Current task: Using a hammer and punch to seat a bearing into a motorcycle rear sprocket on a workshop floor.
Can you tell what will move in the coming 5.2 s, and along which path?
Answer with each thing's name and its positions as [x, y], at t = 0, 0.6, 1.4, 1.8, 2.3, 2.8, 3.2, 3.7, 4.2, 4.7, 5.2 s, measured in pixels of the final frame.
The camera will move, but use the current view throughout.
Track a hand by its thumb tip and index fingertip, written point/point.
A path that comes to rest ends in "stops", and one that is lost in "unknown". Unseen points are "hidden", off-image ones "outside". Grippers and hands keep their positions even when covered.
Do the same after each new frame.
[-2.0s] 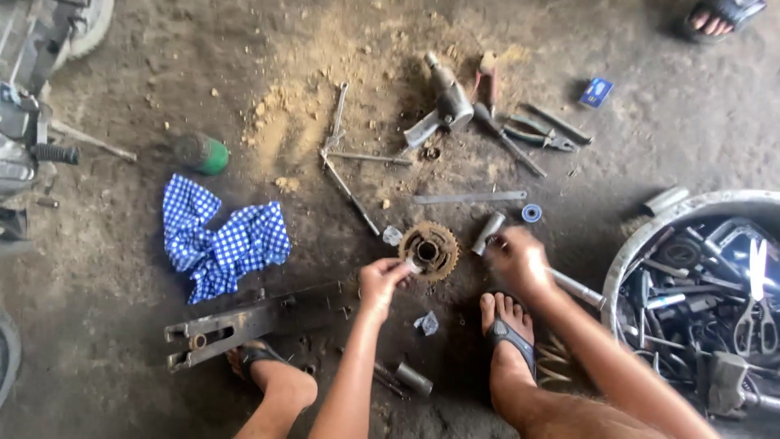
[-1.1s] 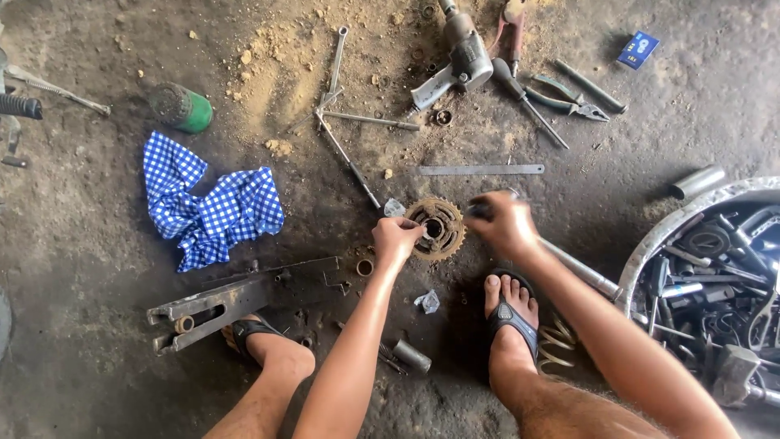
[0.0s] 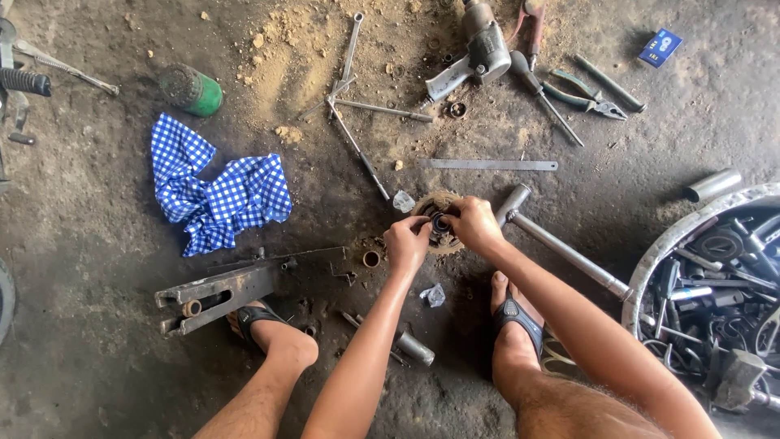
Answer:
steel hammer with metal handle: [551, 240] [551, 240] [551, 240] [551, 240] [536, 231] [474, 236] [474, 238] [467, 240] [464, 240] [472, 242] [463, 238]
left hand: [430, 227]/[429, 221] [438, 235]/[430, 216] [439, 237]/[429, 217] [447, 232]/[439, 210] stops
right hand: [443, 223]/[444, 217] [445, 222]/[447, 217] [444, 223]/[446, 218] [443, 221]/[446, 217] [543, 250]/[558, 242] [477, 254]/[487, 249] [479, 258]/[488, 255] [477, 258]/[489, 256] stops

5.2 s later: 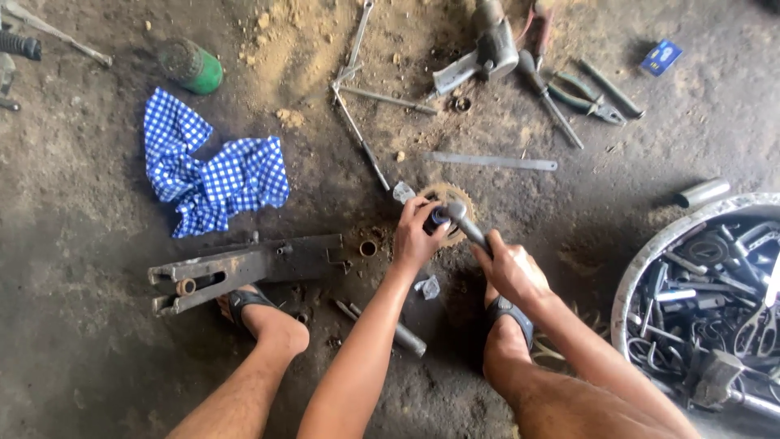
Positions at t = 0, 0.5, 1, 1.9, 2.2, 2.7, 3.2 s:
steel hammer with metal handle: [470, 229] [457, 227] [462, 236] [551, 219] [561, 230] [571, 231] [572, 228]
cylindrical steel socket punch: [409, 340] [409, 340] [409, 340] [409, 340] [425, 341] [484, 201] [489, 208]
left hand: [446, 229]/[438, 206] [449, 233]/[405, 192] [449, 238]/[411, 200] [406, 319]/[409, 304] [404, 346]/[411, 326] [461, 212]/[452, 188] [460, 219]/[463, 195]
right hand: [472, 255]/[488, 255] [465, 248]/[469, 213] [479, 262]/[479, 227] [540, 238]/[554, 241] [546, 245]/[558, 254] [557, 246]/[566, 252] [556, 244]/[567, 245]

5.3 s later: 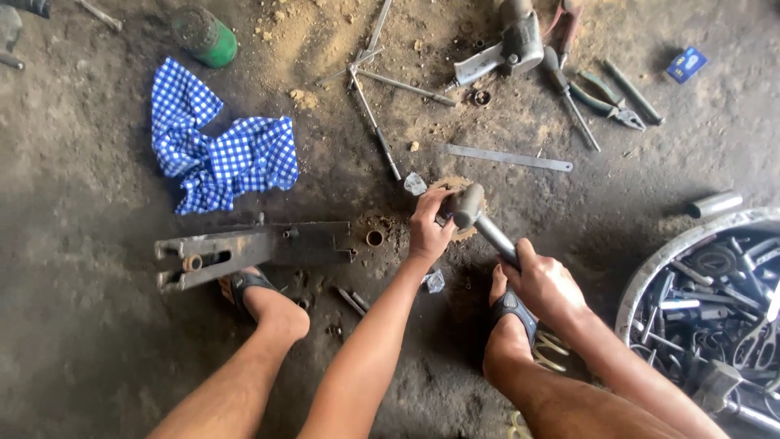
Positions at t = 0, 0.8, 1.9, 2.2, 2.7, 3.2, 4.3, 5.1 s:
steel hammer with metal handle: [490, 230] [560, 255] [493, 228] [509, 228] [524, 225] [545, 227] [596, 271] [518, 222]
cylindrical steel socket punch: [448, 207] [450, 211] [451, 205] [451, 210] [456, 210] [427, 188] [451, 205] [453, 208]
left hand: [458, 217]/[451, 197] [459, 217]/[443, 202] [460, 215]/[450, 199] [466, 218]/[449, 192] [467, 216]/[455, 196] [444, 195]/[433, 181] [462, 211]/[450, 193] [465, 218]/[455, 198]
right hand: [503, 277]/[519, 269] [517, 281]/[528, 279] [501, 274]/[520, 272] [507, 267]/[527, 275] [520, 264]/[536, 275] [537, 267]/[546, 284] [567, 271]/[544, 266] [523, 261]/[539, 267]

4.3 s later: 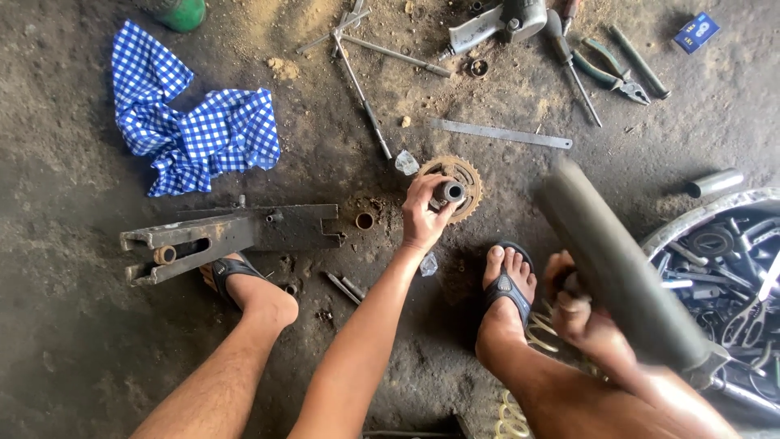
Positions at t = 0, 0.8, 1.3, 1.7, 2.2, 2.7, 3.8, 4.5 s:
steel hammer with metal handle: [603, 268] [523, 215] [487, 222] [506, 217] [535, 246] [547, 192] [575, 198] [559, 190]
cylindrical steel socket punch: [450, 193] [451, 195] [445, 192] [449, 194] [448, 197] [388, 181] [385, 194] [384, 196]
left hand: [461, 200]/[449, 181] [465, 207]/[454, 186] [454, 205]/[448, 184] [462, 202]/[447, 180] [459, 204]/[445, 188] [402, 202]/[389, 185] [444, 200]/[446, 188] [378, 196]/[366, 188]
right hand: [572, 267]/[549, 262] [528, 257]/[544, 264] [492, 259]/[513, 262] [509, 254]/[524, 260] [515, 269]/[526, 265] [552, 229]/[572, 231] [534, 235]/[544, 220] [564, 227]/[581, 212]

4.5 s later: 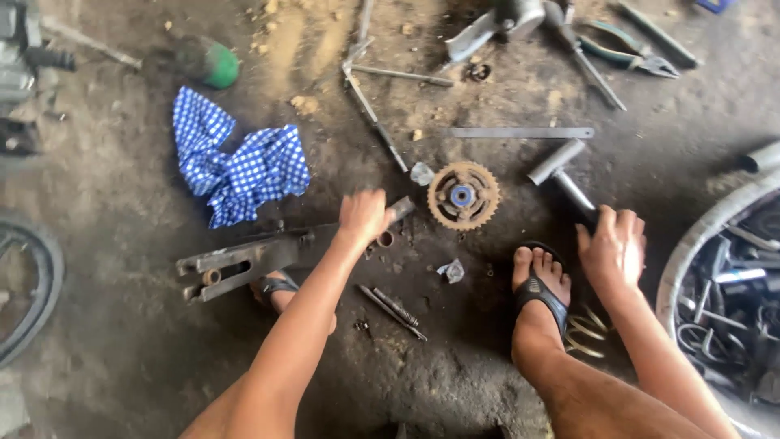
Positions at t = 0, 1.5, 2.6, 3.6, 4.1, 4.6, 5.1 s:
steel hammer with metal handle: [573, 191] [539, 191] [506, 216] [513, 216] [534, 211] [479, 221] [509, 212]
cylindrical steel socket punch: [399, 210] [458, 190] stops
left hand: [390, 211]/[379, 204] [467, 202]/[467, 176] [463, 211]/[457, 186] [463, 205]/[452, 183] [466, 201]/[453, 183] [464, 203]/[451, 186] [473, 208]/[445, 178]
right hand: [584, 229]/[602, 212] [542, 243]/[558, 237] [517, 259]/[530, 260] [518, 250]/[529, 263] [537, 260]/[541, 247] [494, 257]/[513, 258] [517, 251]/[533, 266]

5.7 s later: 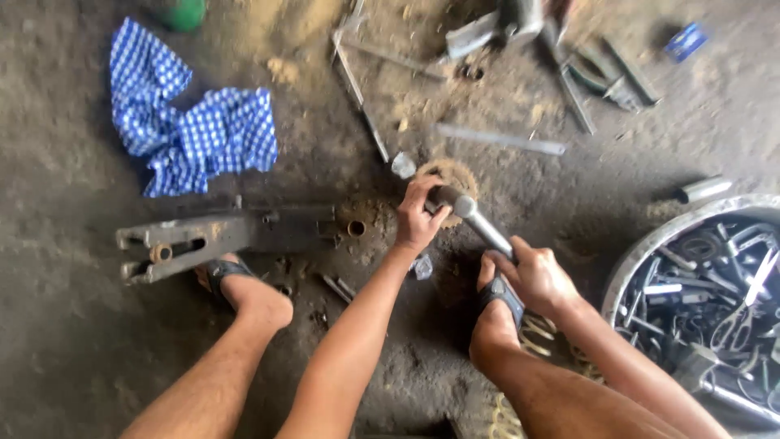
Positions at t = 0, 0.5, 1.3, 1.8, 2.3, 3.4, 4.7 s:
steel hammer with metal handle: [483, 226] [550, 210] [517, 213] [530, 212] [489, 218] [507, 238] [485, 228]
right hand: [495, 259]/[515, 259] [541, 260]/[546, 267] [516, 248]/[527, 268] [528, 254]/[537, 268] [493, 254]/[514, 255] [517, 273]/[522, 275] [495, 262]/[517, 264]

